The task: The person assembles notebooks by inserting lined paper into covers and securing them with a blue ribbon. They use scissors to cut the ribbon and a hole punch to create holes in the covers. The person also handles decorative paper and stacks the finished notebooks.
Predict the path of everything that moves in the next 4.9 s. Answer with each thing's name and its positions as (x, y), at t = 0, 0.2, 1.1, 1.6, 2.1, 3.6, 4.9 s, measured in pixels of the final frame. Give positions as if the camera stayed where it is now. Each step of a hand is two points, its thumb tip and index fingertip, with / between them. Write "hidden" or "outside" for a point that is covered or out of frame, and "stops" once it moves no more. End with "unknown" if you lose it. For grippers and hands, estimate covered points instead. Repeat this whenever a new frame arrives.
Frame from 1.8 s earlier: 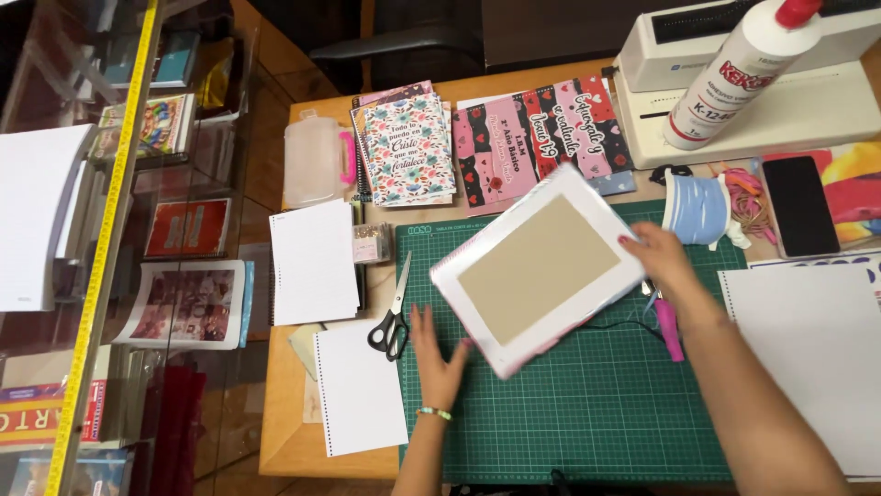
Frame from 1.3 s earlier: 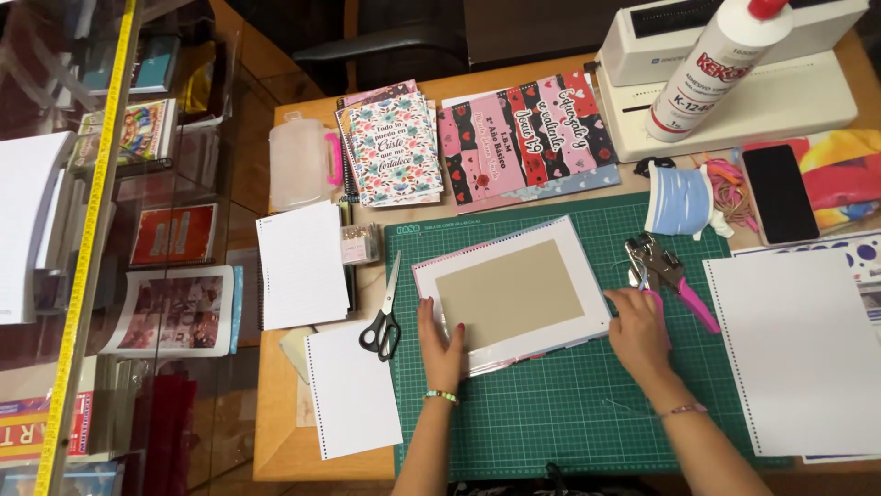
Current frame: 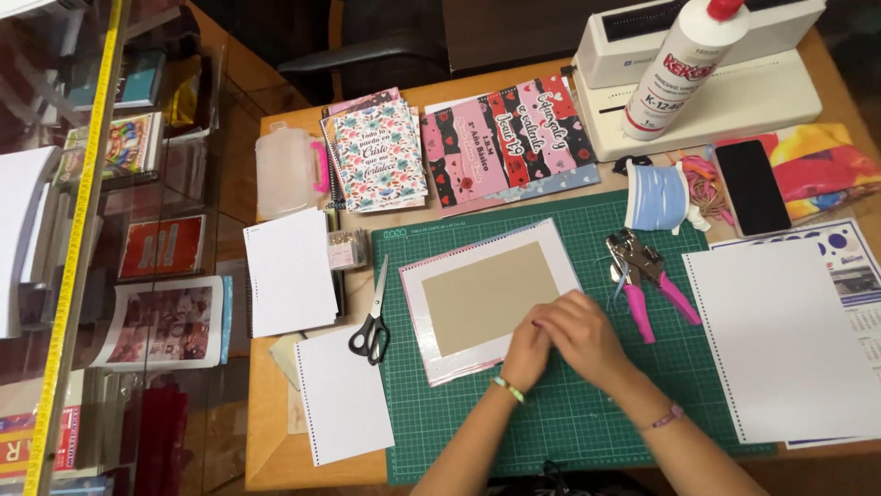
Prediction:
pink and blue notebook cover with cardboard inner side: (491, 298) (491, 298) (491, 298) (491, 298) (491, 298) (491, 298) (515, 351)
pink-handled hole punch pliers: (644, 278) (644, 278) (644, 278) (633, 276) (634, 277) (523, 237) (523, 237)
black elastic cord piece: hidden (492, 292) (536, 288) (502, 301) (486, 240) (539, 304) (612, 285)
light blue ribbon piece: (619, 284) (606, 281) (556, 272) (506, 290) (501, 245) hidden (644, 293)
left hand: (553, 320)/(561, 307) (493, 293)/(506, 307) (554, 296)/(562, 305) (511, 294)/(528, 298) (492, 265)/(490, 262) (532, 305)/(530, 304) (522, 360)/(506, 316)
right hand: (540, 320)/(533, 319) (602, 275)/(603, 259) (556, 256)/(552, 250) (608, 287)/(640, 249) (620, 293)/(649, 251) (518, 301)/(503, 279) (632, 289)/(637, 283)

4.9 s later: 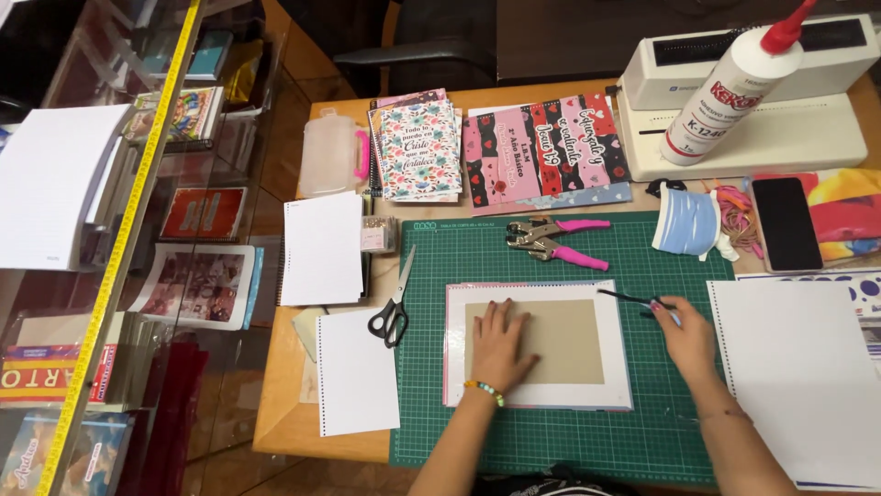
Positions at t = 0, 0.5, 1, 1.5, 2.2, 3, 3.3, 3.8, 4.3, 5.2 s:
pink and blue notebook cover with cardboard inner side: (537, 343) (533, 343) (530, 342) (530, 342) (530, 342) (529, 343) (531, 343) (529, 341) (525, 324) (549, 311)
black elastic cord piece: (636, 299) (632, 321) stops
light blue ribbon piece: (666, 311) (661, 304) (559, 331) (554, 347) (554, 355) (554, 363) (554, 359) (556, 358) (555, 351) (573, 337)
left hand: (537, 360)/(527, 315) (522, 369)/(507, 324) (558, 366)/(550, 320) (523, 338)/(533, 349) (525, 378)/(528, 385) (481, 369)/(460, 340) (484, 367)/(463, 340) (455, 358)/(443, 337) (461, 340)/(457, 322) (501, 346)/(512, 346)
right hand: (655, 306)/(660, 301) (685, 290)/(685, 278) (560, 346)/(553, 326) (554, 338)/(556, 323) (524, 372)/(512, 348) (551, 341)/(549, 340) (554, 341)/(554, 344) (553, 340)/(553, 341) (550, 333)/(545, 331) (509, 363)/(499, 343)

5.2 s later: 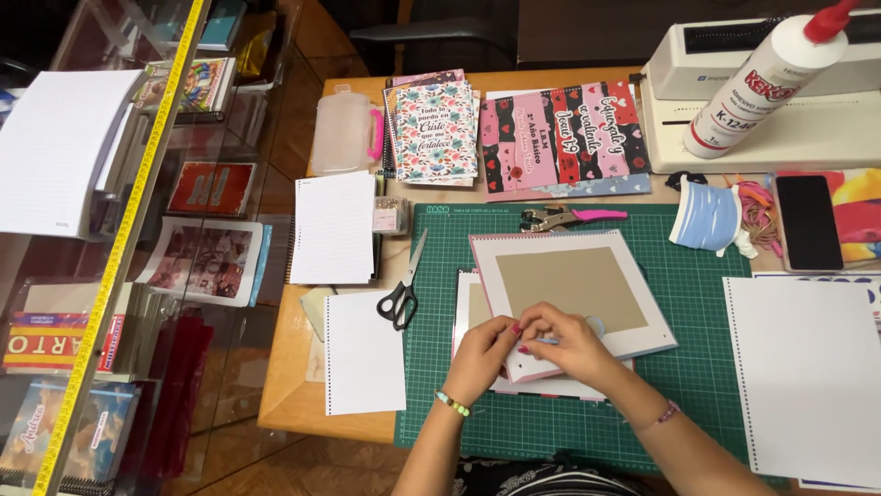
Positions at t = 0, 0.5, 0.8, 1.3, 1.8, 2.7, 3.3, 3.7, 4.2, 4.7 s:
pink and blue notebook cover with cardboard inner side: (570, 298) (573, 294) (571, 294) (574, 294) (571, 276) (583, 277) (597, 276) (618, 272) (598, 269) (601, 287)
light blue ribbon piece: (592, 325) (591, 319) (594, 316) (593, 319) (588, 308) (582, 320) (579, 328) (635, 245) (605, 234) (624, 238)
left hand: (518, 331)/(529, 332) (518, 330)/(522, 332) (518, 328)/(521, 330) (510, 330)/(524, 322) (499, 327)/(505, 302) (523, 341)/(525, 309) (535, 323)/(549, 311) (553, 289)/(555, 291) (539, 290)/(541, 272) (530, 285)/(548, 267)
right hand: (524, 348)/(515, 329) (527, 337)/(528, 326) (531, 335)/(527, 334) (530, 356)/(534, 361) (535, 349)/(529, 348) (543, 337)/(544, 338) (567, 328)/(560, 333) (611, 286)/(609, 286) (554, 278)/(553, 279) (567, 275)/(567, 279)

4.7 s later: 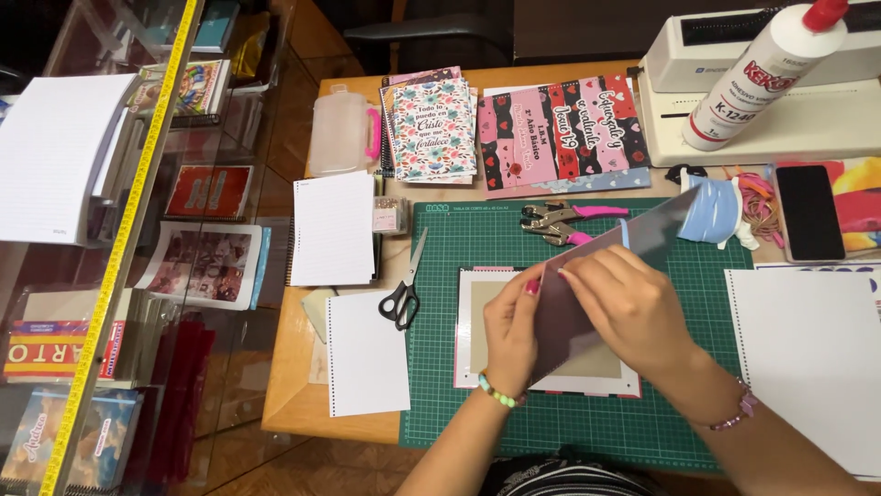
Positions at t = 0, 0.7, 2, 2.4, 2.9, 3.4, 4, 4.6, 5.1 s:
pink and blue notebook cover with cardboard inner side: (602, 282) (600, 306) (601, 322) (601, 321) (610, 309) (621, 228) (600, 218) (624, 220) (601, 233)
light blue ribbon piece: (624, 233) hidden (577, 257) (574, 260) (567, 265) (611, 237) (624, 263) (560, 319) (531, 328)
left hand: (530, 282)/(548, 264) (536, 255)/(539, 240) (533, 267)/(540, 257) (529, 259)/(540, 258) (524, 273)/(526, 267) (475, 275)/(475, 252) (524, 298)/(526, 294) (529, 308)/(532, 307) (520, 315)/(520, 323)
right hand: (567, 271)/(568, 275) (547, 243)/(554, 241) (553, 264)/(548, 243) (551, 268)/(545, 246) (570, 277)/(572, 261) (587, 283)/(566, 277) (586, 309)/(578, 305) (624, 300)/(619, 275) (603, 304)/(599, 291)

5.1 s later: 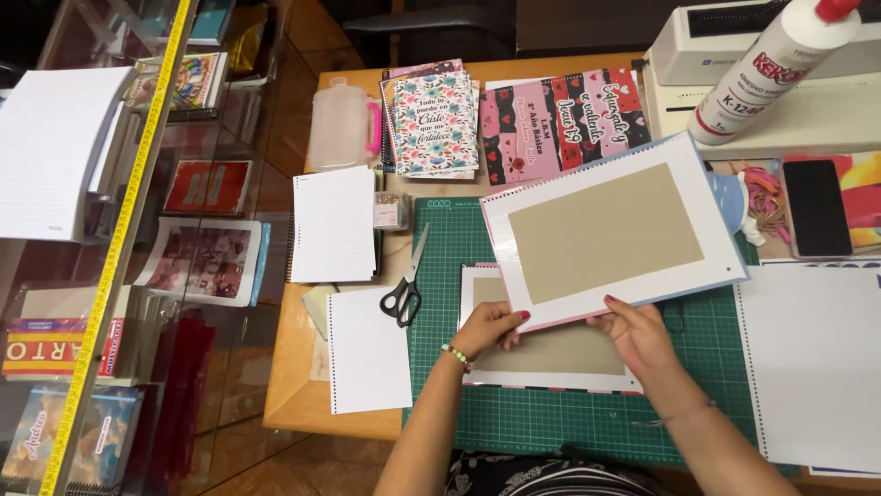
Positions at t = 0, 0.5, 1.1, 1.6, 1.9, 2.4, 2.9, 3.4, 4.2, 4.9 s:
pink and blue notebook cover with cardboard inner side: (608, 233) (594, 272) stops
light blue ribbon piece: (537, 329) (514, 336) (523, 341) hidden hidden hidden hidden hidden hidden hidden
small clear box of silver eyelets: hidden hidden hidden hidden hidden hidden hidden (424, 259) (407, 280) (475, 279)
small clear box of gold eyelets: (391, 211) (391, 211) (391, 211) (391, 211) (390, 211) (399, 215) (425, 236) (447, 256) (400, 249) (400, 248)
left hand: (525, 315)/(525, 324) (508, 322)/(506, 321) (492, 319)/(490, 316) (449, 291)/(447, 274) (415, 238)/(382, 231) (429, 236)/(394, 225) (413, 255)/(407, 255) (433, 271)/(429, 263) (405, 286)/(409, 281) (476, 283)/(470, 284)
right hand: (609, 304)/(605, 291) (590, 331)/(587, 325) (545, 295)/(542, 304) (434, 230)/(430, 224) (409, 208)/(412, 190) (409, 215)/(406, 197) (433, 230)/(432, 214) (448, 252)/(448, 233) (412, 251)/(419, 237) (483, 296)/(477, 255)

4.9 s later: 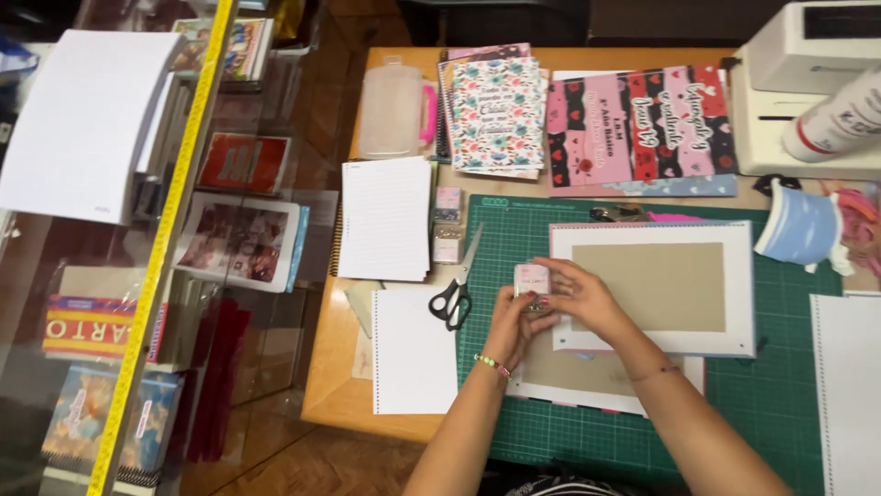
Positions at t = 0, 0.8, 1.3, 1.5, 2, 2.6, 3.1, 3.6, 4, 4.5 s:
small clear box of silver eyelets: (531, 287) (611, 302) (609, 309) (611, 304) (617, 310) (617, 287) (616, 288) (629, 296) (615, 288) (605, 285)
left hand: (533, 292)/(525, 292) (597, 299)/(603, 281) (608, 319)/(600, 298) (607, 319)/(597, 293) (597, 276)/(623, 264) (597, 284)/(590, 263) (605, 297)/(589, 259) (621, 312)/(605, 269) (613, 308)/(598, 263) (607, 309)/(589, 265)
right hand: (540, 306)/(535, 262) (600, 327)/(614, 277) (609, 338)/(607, 283) (614, 336)/(609, 282) (643, 312)/(608, 290) (614, 311)/(622, 273) (633, 290)/(632, 269) (651, 245)/(641, 242) (621, 292)/(621, 282) (606, 286)/(608, 291)

